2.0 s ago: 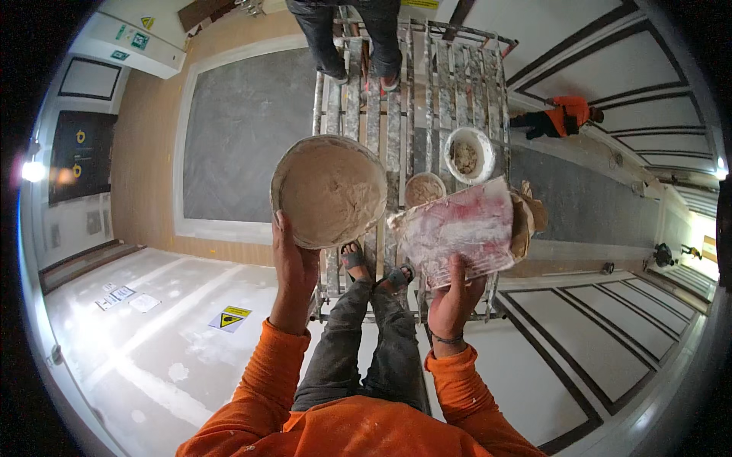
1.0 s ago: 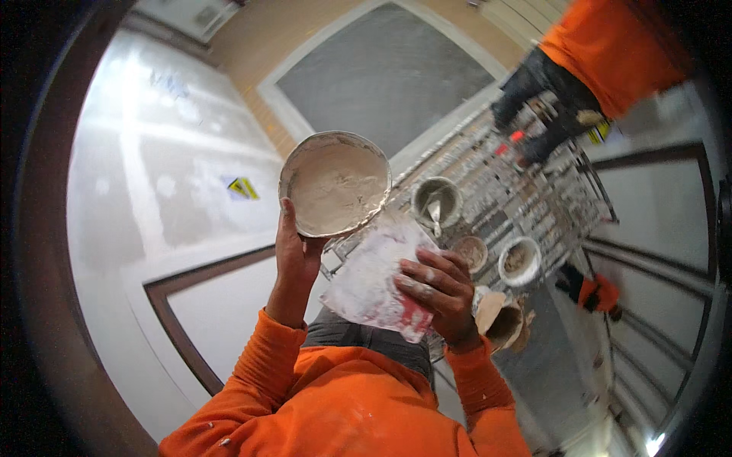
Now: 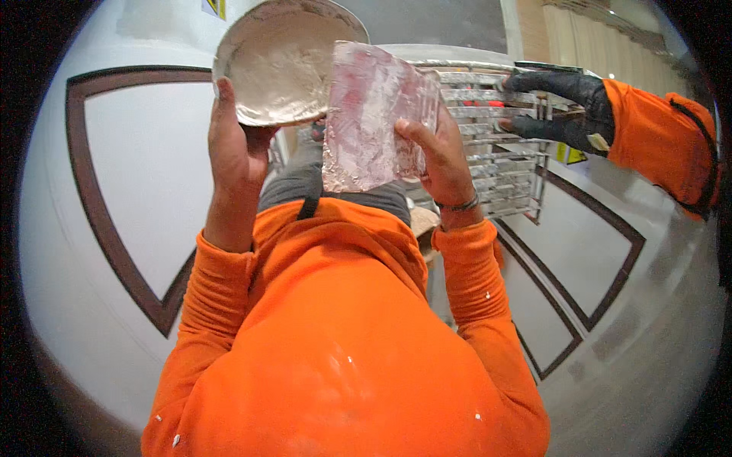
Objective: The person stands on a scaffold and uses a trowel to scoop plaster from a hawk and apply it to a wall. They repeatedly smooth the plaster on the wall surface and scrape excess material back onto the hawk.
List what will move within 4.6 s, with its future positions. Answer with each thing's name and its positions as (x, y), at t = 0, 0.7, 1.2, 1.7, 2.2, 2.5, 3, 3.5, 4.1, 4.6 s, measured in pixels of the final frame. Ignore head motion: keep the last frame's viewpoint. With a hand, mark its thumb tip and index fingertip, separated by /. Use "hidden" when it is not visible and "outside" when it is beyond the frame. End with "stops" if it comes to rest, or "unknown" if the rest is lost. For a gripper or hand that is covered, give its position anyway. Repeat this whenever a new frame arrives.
round plaster bowl: (286, 63) (257, 99) (253, 106) (270, 110) (242, 133) (233, 147) (223, 151) (232, 144) stops
flat red plaster scraper: (377, 117) (320, 100) (391, 106) (388, 23) (306, 90) (287, 118) (279, 118) (298, 69) (307, 73) (311, 58)
left hand: (221, 83)/(246, 70) (226, 137)/(247, 121) (234, 166)/(246, 147) (246, 163)/(245, 157) (222, 177)/(229, 161) (212, 191)/(223, 177) (202, 194)/(215, 178) (199, 186)/(219, 165) stops
right hand: (405, 124)/(400, 96) (361, 122)/(333, 88) (422, 105)/(395, 102) (409, 23)/outside (334, 71)/(311, 70) (323, 114)/(302, 118) (305, 111)/(289, 102) (289, 41)/(297, 29) (297, 43)/(296, 36) (322, 42)/(309, 32)

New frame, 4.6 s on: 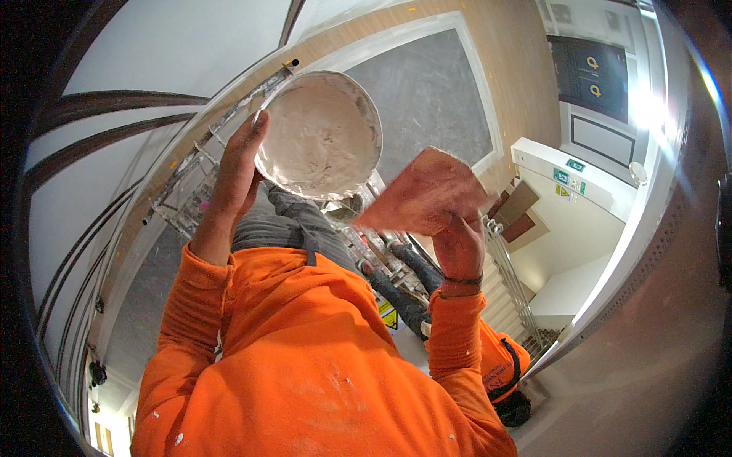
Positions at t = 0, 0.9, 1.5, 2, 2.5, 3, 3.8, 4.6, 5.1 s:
round plaster bowl: (319, 135) (316, 128) (325, 130) (320, 135) (324, 186) (320, 154) (357, 109) (364, 120) (364, 77)
flat red plaster scraper: (426, 194) (411, 236) (486, 195) (444, 167) (442, 172) (434, 183) (433, 200) (385, 194) (414, 176)
left hand: (261, 111)/(277, 111) (261, 106)/(273, 108) (271, 107)/(281, 111) (275, 128)/(283, 114) (284, 172)/(287, 162) (272, 137)/(273, 130) (328, 61)/(329, 65) (366, 79)/(345, 85) (331, 35)/(343, 55)
right hand: (445, 208)/(442, 184) (439, 262)/(440, 257) (483, 223)/(486, 218) (464, 220)/(463, 185) (468, 195)/(457, 180) (443, 204)/(454, 178) (460, 223)/(445, 189) (403, 173)/(389, 159) (416, 205)/(429, 193)

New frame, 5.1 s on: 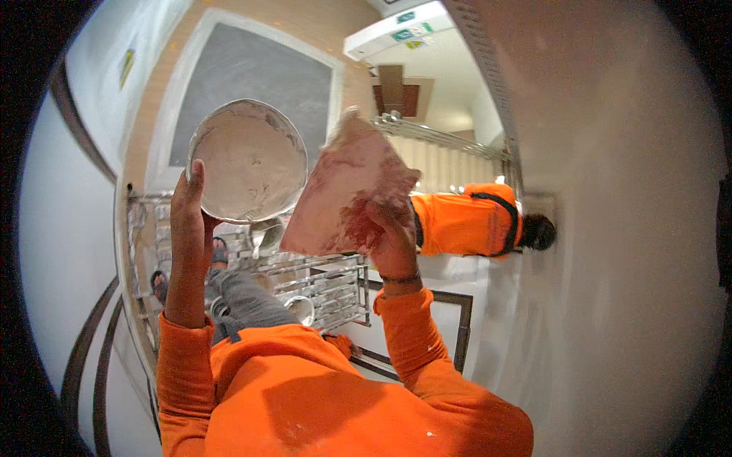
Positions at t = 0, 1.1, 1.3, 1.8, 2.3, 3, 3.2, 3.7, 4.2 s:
round plaster bowl: (247, 161) (346, 138) (347, 143) (349, 150) (339, 158) (367, 154) (351, 191) (318, 209) (295, 204)
flat red plaster scraper: (349, 192) (471, 156) (504, 168) (493, 170) (456, 144) (492, 175) (492, 147) (511, 169) (506, 166)
left hand: (198, 161)/(211, 158) (306, 130)/(307, 131) (307, 132)/(310, 135) (309, 139)/(311, 140) (298, 150)/(300, 148) (347, 140)/(338, 139) (329, 178)/(322, 176) (283, 203)/(278, 194) (249, 206)/(252, 197)
right hand: (370, 209)/(366, 192) (460, 169)/(482, 157) (494, 175)/(502, 173) (474, 180)/(491, 171) (441, 166)/(464, 144) (474, 180)/(492, 173) (471, 158)/(498, 148) (491, 174)/(506, 169) (485, 173)/(506, 158)

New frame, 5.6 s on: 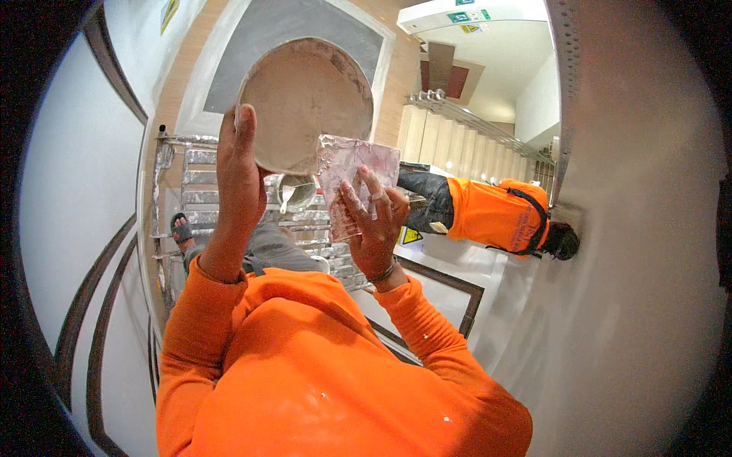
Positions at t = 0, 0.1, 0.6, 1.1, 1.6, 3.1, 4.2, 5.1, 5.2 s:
round plaster bowl: (305, 106) (292, 97) (293, 111) (295, 148) (296, 163) (452, 111) (455, 96) (453, 100) (445, 99)
flat red plaster scraper: (358, 183) (352, 193) (371, 167) (331, 198) (341, 200) (556, 160) (536, 134) (565, 152) (563, 133)
left hand: (241, 107)/(258, 100) (232, 101)/(245, 95) (251, 102)/(249, 95) (280, 152)/(267, 146) (281, 156)/(262, 143) (439, 82)/(411, 81) (439, 66)/(413, 68) (437, 68)/(410, 70) (429, 65)/(402, 68)
right hand: (351, 207)/(345, 186) (343, 217)/(335, 196) (394, 195)/(382, 168) (340, 182)/(325, 177) (339, 185)/(324, 157) (531, 162)/(554, 153) (525, 150)/(555, 127) (542, 158)/(568, 153) (537, 140)/(574, 132)

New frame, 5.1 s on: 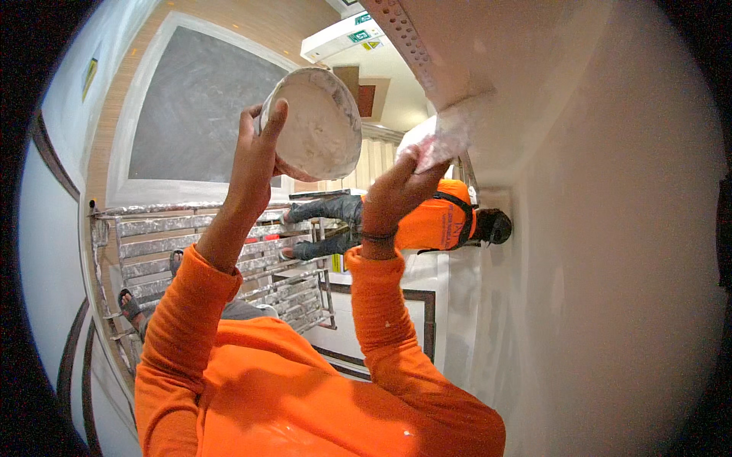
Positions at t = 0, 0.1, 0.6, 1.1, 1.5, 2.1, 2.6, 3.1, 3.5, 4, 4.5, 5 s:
round plaster bowl: (311, 125) (304, 126) (282, 121) (283, 129) (286, 136) (283, 142) (277, 148) (285, 152) (292, 147) (291, 150) (292, 157) (281, 155)
flat red plaster scraper: (440, 137) (425, 119) (385, 87) (432, 128) (428, 142) (447, 157) (439, 152) (441, 174) (361, 118) (416, 135) (434, 133) (421, 133)
left hand: (280, 101)/(272, 108) (273, 101)/(265, 108) (242, 101)/(241, 110) (245, 107)/(242, 113) (252, 115)/(246, 122) (250, 126)/(247, 129) (244, 132)/(243, 136) (250, 137)/(247, 140) (261, 131)/(255, 134) (258, 134)/(249, 137) (259, 141)/(252, 143) (245, 143)/(241, 145)
right hand: (417, 152)/(445, 137) (398, 136)/(437, 113) (363, 122)/(368, 94) (412, 135)/(448, 130) (401, 149)/(423, 124) (432, 157)/(447, 153) (419, 161)/(440, 142) (421, 172)/(442, 170) (353, 134)/(389, 104) (401, 147)/(418, 129) (411, 138)/(441, 133) (404, 150)/(418, 134)

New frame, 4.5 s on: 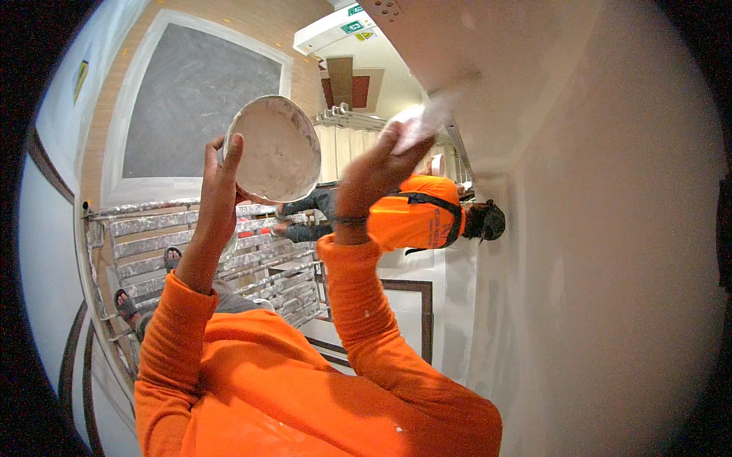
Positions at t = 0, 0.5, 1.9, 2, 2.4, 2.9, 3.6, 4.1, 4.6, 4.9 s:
round plaster bowl: (273, 150) (262, 148) (229, 176) (230, 176) (256, 151) (336, 148) (347, 146) (360, 149) (358, 142) (350, 143)
flat red plaster scraper: (423, 120) (412, 121) (270, 220) (271, 220) (314, 200) (414, 188) (425, 139) (406, 165) (448, 153) (420, 154)
left hand: (236, 135)/(233, 137) (222, 137)/(222, 139) (211, 160)/(203, 160) (214, 162)/(204, 161) (231, 132)/(224, 140) (316, 122)/(299, 132) (327, 120)/(312, 128) (344, 124)/(330, 133) (340, 117)/(325, 125) (332, 117)/(316, 127)
right hand: (398, 125)/(432, 120) (394, 139)/(408, 122) (270, 216)/(254, 197) (270, 216)/(254, 199) (338, 196)/(325, 173) (415, 208)/(433, 192) (409, 153)/(421, 137) (410, 190)/(413, 170) (437, 160)/(450, 157) (413, 175)/(422, 160)

